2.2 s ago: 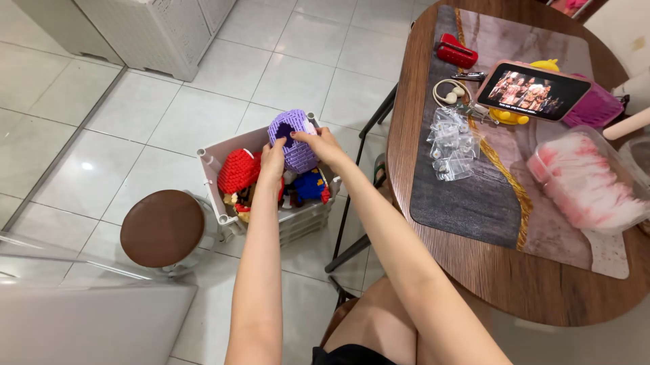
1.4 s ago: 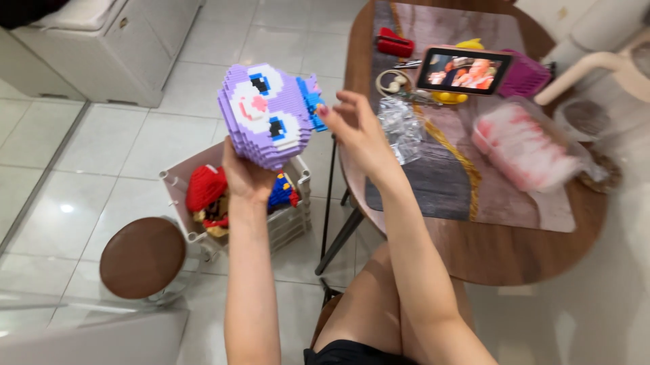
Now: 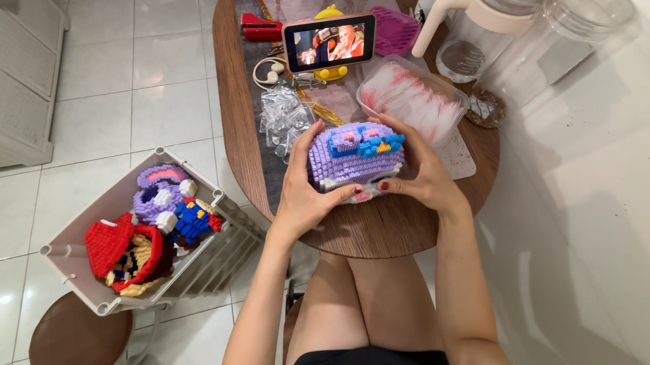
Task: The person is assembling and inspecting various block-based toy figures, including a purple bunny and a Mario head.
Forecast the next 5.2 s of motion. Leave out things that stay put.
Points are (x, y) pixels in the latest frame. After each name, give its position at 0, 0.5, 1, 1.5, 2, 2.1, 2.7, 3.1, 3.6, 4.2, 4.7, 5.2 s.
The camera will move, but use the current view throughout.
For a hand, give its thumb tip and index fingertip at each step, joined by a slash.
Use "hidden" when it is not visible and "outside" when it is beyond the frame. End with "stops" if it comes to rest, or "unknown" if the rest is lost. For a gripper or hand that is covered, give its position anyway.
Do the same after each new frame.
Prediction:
left hand: (358, 189)/(317, 123) (363, 183)/(331, 126) (360, 186)/(327, 127) (362, 188)/(329, 121) (363, 185)/(336, 123) (365, 185)/(335, 124) (362, 182)/(332, 125) (365, 181)/(332, 125) (364, 180)/(326, 123) (361, 177)/(323, 120) (361, 179)/(322, 119) (349, 167)/(327, 125)
right hand: (376, 189)/(381, 118) (379, 164)/(380, 122) (375, 165)/(380, 120) (362, 163)/(395, 107) (362, 164)/(378, 121) (363, 163)/(381, 121) (364, 161)/(380, 120) (364, 161)/(380, 120) (364, 162)/(385, 114) (362, 161)/(380, 115) (362, 160)/(381, 114) (370, 157)/(378, 115)

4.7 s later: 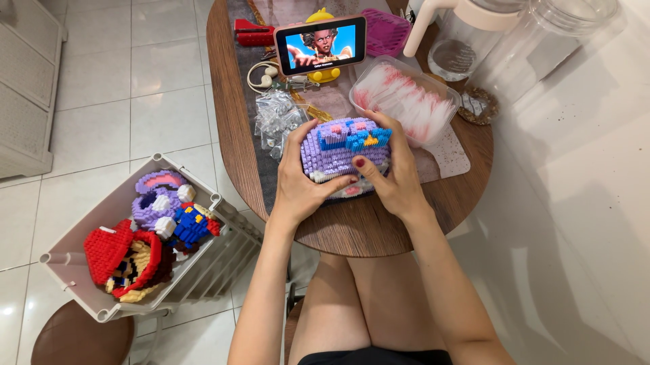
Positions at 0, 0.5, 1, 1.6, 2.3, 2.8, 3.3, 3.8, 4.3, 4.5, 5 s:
purple block bunny body with white feet: (158, 207) (158, 207) (158, 207) (158, 207) (158, 207) (158, 207) (158, 207) (158, 207) (171, 205) (173, 200) (142, 194)
purple and pink block bunny ear: (158, 180) (158, 180) (158, 180) (158, 180) (158, 180) (158, 180) (152, 179) (166, 193) (179, 198) (179, 195) (145, 190)
left hand: (354, 178)/(313, 121) (341, 166)/(318, 126) (341, 166)/(317, 126) (341, 169)/(314, 125) (162, 186)/(159, 156) (136, 200)/(127, 193) (148, 182)/(135, 181) (153, 184)/(152, 176) (154, 195)/(139, 198) (155, 195)/(134, 197) (130, 181)/(92, 184)
right hand: (353, 159)/(371, 113) (361, 156)/(368, 115) (358, 156)/(367, 115) (353, 157)/(381, 112) (222, 208)/(206, 195) (186, 235)/(175, 227) (197, 230)/(188, 222) (179, 191)/(183, 178) (199, 197)/(200, 189) (200, 194)/(201, 185) (182, 190)/(181, 176)

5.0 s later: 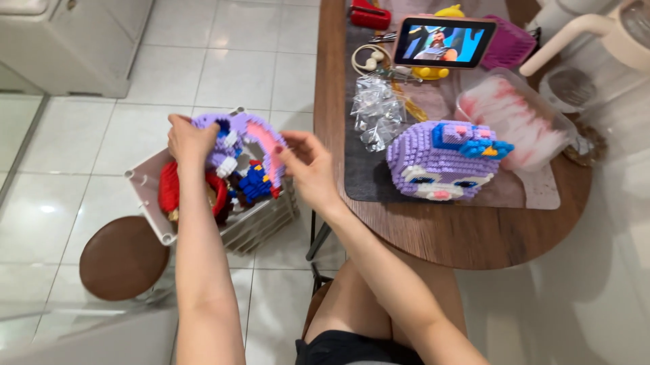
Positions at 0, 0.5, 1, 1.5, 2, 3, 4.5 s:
purple block bunny head: (443, 161) (443, 161) (443, 161) (443, 161) (446, 170) (528, 109) (464, 144)
purple block bunny body with white feet: (220, 142) (246, 134) (329, 166) (341, 185) (354, 198) (444, 181) (443, 205)
purple and pink block bunny ear: (264, 142) (394, 153) (534, 176) (510, 204) (538, 220) stops
left hand: (215, 127)/(181, 121) (218, 110)/(224, 107) (315, 137)/(319, 130) (329, 161)/(332, 149) (342, 174)/(346, 159) (454, 188)/(430, 139) (439, 200)/(421, 149)
right hand: (280, 150)/(280, 137) (420, 150)/(429, 129) (558, 178)/(573, 176) (528, 205)/(539, 202) (459, 200)/(484, 130) (591, 123)/(554, 98) (476, 181)/(510, 106)

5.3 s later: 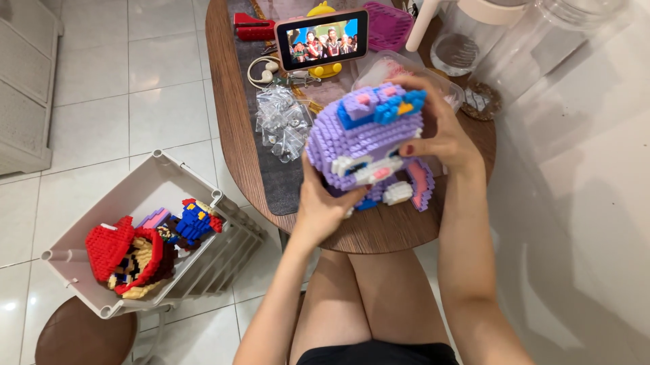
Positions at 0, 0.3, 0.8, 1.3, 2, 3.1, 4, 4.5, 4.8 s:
purple block bunny head: (366, 137) (374, 139) (388, 129) (405, 112) (411, 104) (422, 95) (410, 102) (414, 96) (414, 97)
purple block bunny body with white feet: (372, 195) (375, 195) (371, 190) (377, 182) (361, 170) (376, 167) (372, 165) (388, 159) (388, 156)
left hand: (368, 189)/(324, 142) (368, 203)/(333, 147) (360, 214)/(329, 156) (360, 215)/(329, 156) (376, 189)/(358, 164) (391, 197)/(344, 134) (371, 186)/(343, 139) (390, 183)/(345, 133) (388, 175)/(344, 135)
right hand: (402, 155)/(394, 83) (396, 164)/(401, 84) (411, 154)/(418, 81) (430, 134)/(442, 72) (437, 125)/(449, 82) (450, 114)/(434, 90) (446, 114)/(441, 85) (454, 107)/(433, 98) (456, 105)/(438, 100)

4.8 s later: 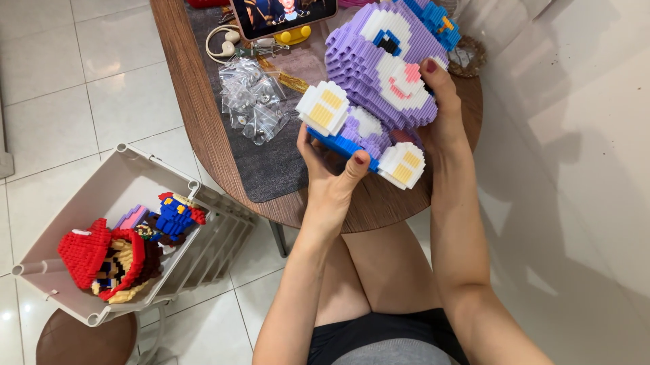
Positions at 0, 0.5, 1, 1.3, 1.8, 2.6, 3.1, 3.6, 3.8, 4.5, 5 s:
purple block bunny body with white feet: (360, 135) (359, 134) (357, 134) (357, 135) (352, 134) (357, 131) (355, 133) (355, 139) stops
left hand: (360, 157)/(311, 115) (360, 159)/(314, 116) (356, 158)/(312, 115) (357, 160)/(308, 116) (350, 158)/(308, 114) (353, 155)/(311, 113) (355, 160)/(308, 113) (355, 164)/(309, 115) (355, 167)/(308, 115) (343, 175)/(307, 120) (352, 173)/(308, 117)
right hand: (431, 68)/(412, 63) (431, 65)/(402, 51) (426, 68)/(403, 47) (424, 71)/(404, 50) (427, 67)/(403, 48) (432, 66)/(405, 47) (432, 70)/(407, 45) (428, 73)/(409, 47) (426, 73)/(405, 53) (444, 58)/(410, 46) (434, 68)/(411, 48)

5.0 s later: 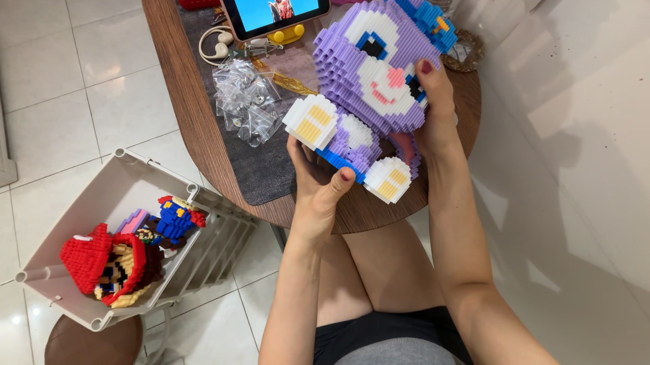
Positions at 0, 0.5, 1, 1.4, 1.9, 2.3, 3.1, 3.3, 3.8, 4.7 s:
purple block bunny head: (376, 65) (379, 65) (384, 68) (384, 66) (384, 65) (382, 68) (379, 71) (380, 74) (387, 73) (387, 73)
purple block bunny body with white feet: (347, 143) (349, 144) (347, 145) (349, 144) (350, 141) (346, 142) (336, 147) (335, 148) (334, 152) (345, 146)
left hand: (346, 174)/(302, 118) (350, 176)/(305, 115) (348, 176)/(305, 116) (349, 177)/(304, 115) (350, 175)/(305, 114) (346, 174)/(301, 113) (337, 180)/(289, 112) (337, 188)/(284, 110) (374, 210)/(281, 109) (380, 199)/(286, 104)
right hand: (427, 66)/(404, 46) (428, 72)/(405, 46) (432, 76)/(414, 51) (433, 76)/(415, 49) (430, 77)/(413, 46) (427, 81)/(418, 41) (415, 95)/(417, 48) (415, 98)/(415, 48) (433, 97)/(412, 79) (430, 99)/(419, 57)

